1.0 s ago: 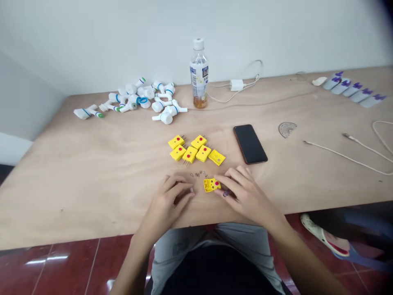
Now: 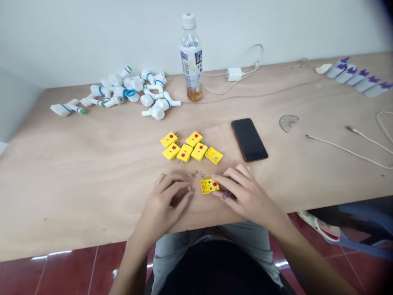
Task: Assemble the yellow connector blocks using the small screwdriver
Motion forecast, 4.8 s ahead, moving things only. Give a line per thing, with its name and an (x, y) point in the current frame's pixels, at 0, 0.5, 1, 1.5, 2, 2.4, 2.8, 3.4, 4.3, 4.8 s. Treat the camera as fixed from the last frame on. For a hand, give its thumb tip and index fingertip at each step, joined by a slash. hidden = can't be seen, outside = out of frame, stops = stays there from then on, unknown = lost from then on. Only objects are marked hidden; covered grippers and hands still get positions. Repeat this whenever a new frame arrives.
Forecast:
small purple screwdriver: (226, 195) (230, 178) (201, 175) (205, 179) (231, 204) (230, 205) (229, 205) (234, 205) (228, 206) (227, 208)
tiny white insert piece: (189, 188) (188, 186) (188, 187) (189, 187) (204, 186) (206, 186) (205, 192) (209, 188) stops
left hand: (190, 190)/(194, 187) (186, 190)/(189, 189) (186, 190)/(189, 190) (186, 190)/(188, 193) (200, 189)/(202, 191) (202, 189)/(204, 191) (199, 194)/(204, 195) (187, 182)/(192, 179) (199, 187)/(207, 188) (200, 190)/(207, 192)
right hand: (218, 193)/(211, 179) (223, 172)/(216, 173) (194, 173)/(196, 178) (197, 176)/(199, 182) (213, 191)/(208, 190) (211, 190)/(208, 188) (209, 196)/(209, 195) (215, 192)/(213, 192) (216, 191)/(208, 188) (217, 191)/(208, 189)

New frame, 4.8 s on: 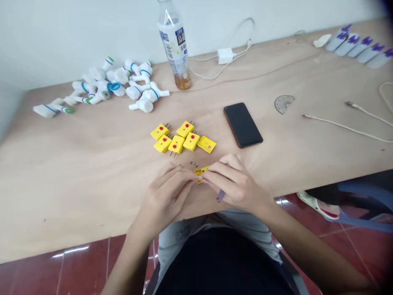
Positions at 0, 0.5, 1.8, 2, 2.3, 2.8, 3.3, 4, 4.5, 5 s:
open yellow connector block: (201, 174) (202, 173) (208, 177) stops
small purple screwdriver: (220, 195) (221, 195) (230, 194) (229, 195) (229, 198) (228, 196) (234, 193) (228, 190) stops
tiny white insert piece: (200, 178) hidden (208, 182) (209, 182) hidden hidden hidden hidden hidden hidden
left hand: (191, 180)/(199, 182) (193, 183)/(202, 183) (206, 188)/(209, 178) (206, 186)/(214, 176) (206, 189)/(212, 180) (205, 187)/(208, 184) (202, 185)/(205, 184) stops
right hand: (211, 180)/(201, 178) (210, 180)/(202, 180) (215, 183)/(211, 187) (215, 184)/(213, 189) (215, 186)/(211, 190) (215, 186)/(209, 188) (219, 183)/(209, 185) (221, 182)/(205, 180) stops

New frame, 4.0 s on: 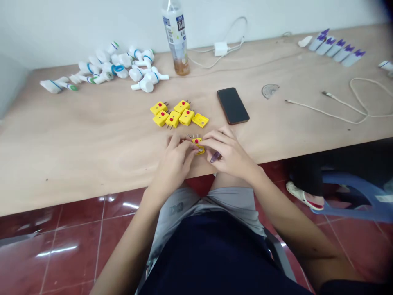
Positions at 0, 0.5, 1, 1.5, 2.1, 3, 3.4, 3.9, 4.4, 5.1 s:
left hand: (195, 149)/(198, 150) (193, 149)/(196, 150) (193, 150)/(196, 151) (192, 149)/(196, 151) (193, 153)/(197, 151) (192, 152)/(196, 152) (191, 151)/(196, 151) (193, 152)/(197, 152) (195, 155)/(204, 143) (196, 156)/(204, 146)
right hand: (210, 150)/(196, 147) (210, 150)/(196, 147) (210, 151)/(197, 147) (207, 150)/(198, 148) (205, 150)/(197, 152) (202, 152)/(197, 155) (202, 152)/(198, 156) (201, 152)/(197, 154) (204, 151)/(202, 156) (204, 152)/(204, 156)

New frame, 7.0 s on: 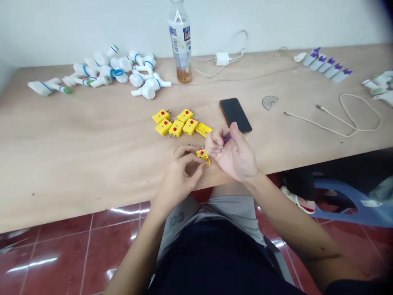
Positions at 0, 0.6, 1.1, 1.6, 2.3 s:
small purple screwdriver: (226, 138) (216, 143) (211, 141) (211, 142) (209, 150)
right hand: (240, 111)/(223, 147) (216, 134)/(206, 151) (213, 135)/(200, 147) (212, 136)/(198, 145) (207, 144)/(199, 151)

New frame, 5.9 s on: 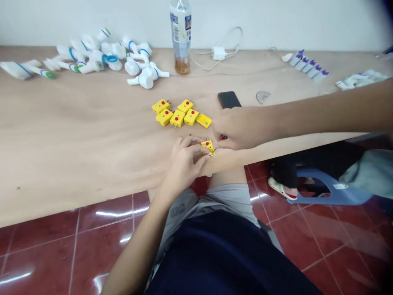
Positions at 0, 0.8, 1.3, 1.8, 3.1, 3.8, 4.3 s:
small purple screwdriver: (222, 138) (226, 143) (221, 148) hidden (227, 142) (220, 139) (227, 137)
left hand: (206, 155)/(209, 156) (206, 155)/(208, 155) (206, 155)/(208, 155) (207, 155)/(209, 144) stops
right hand: (221, 143)/(236, 143) (218, 146)/(226, 148) (221, 148)/(224, 149) unknown

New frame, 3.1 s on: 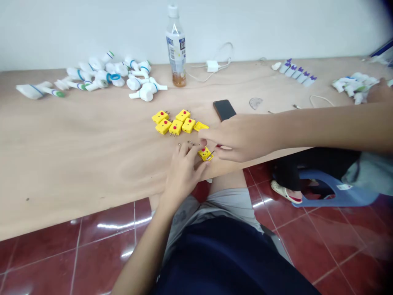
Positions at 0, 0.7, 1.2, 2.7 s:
right hand: (213, 150)/(209, 150) (212, 148)/(216, 150) (221, 145)/(229, 150) unknown

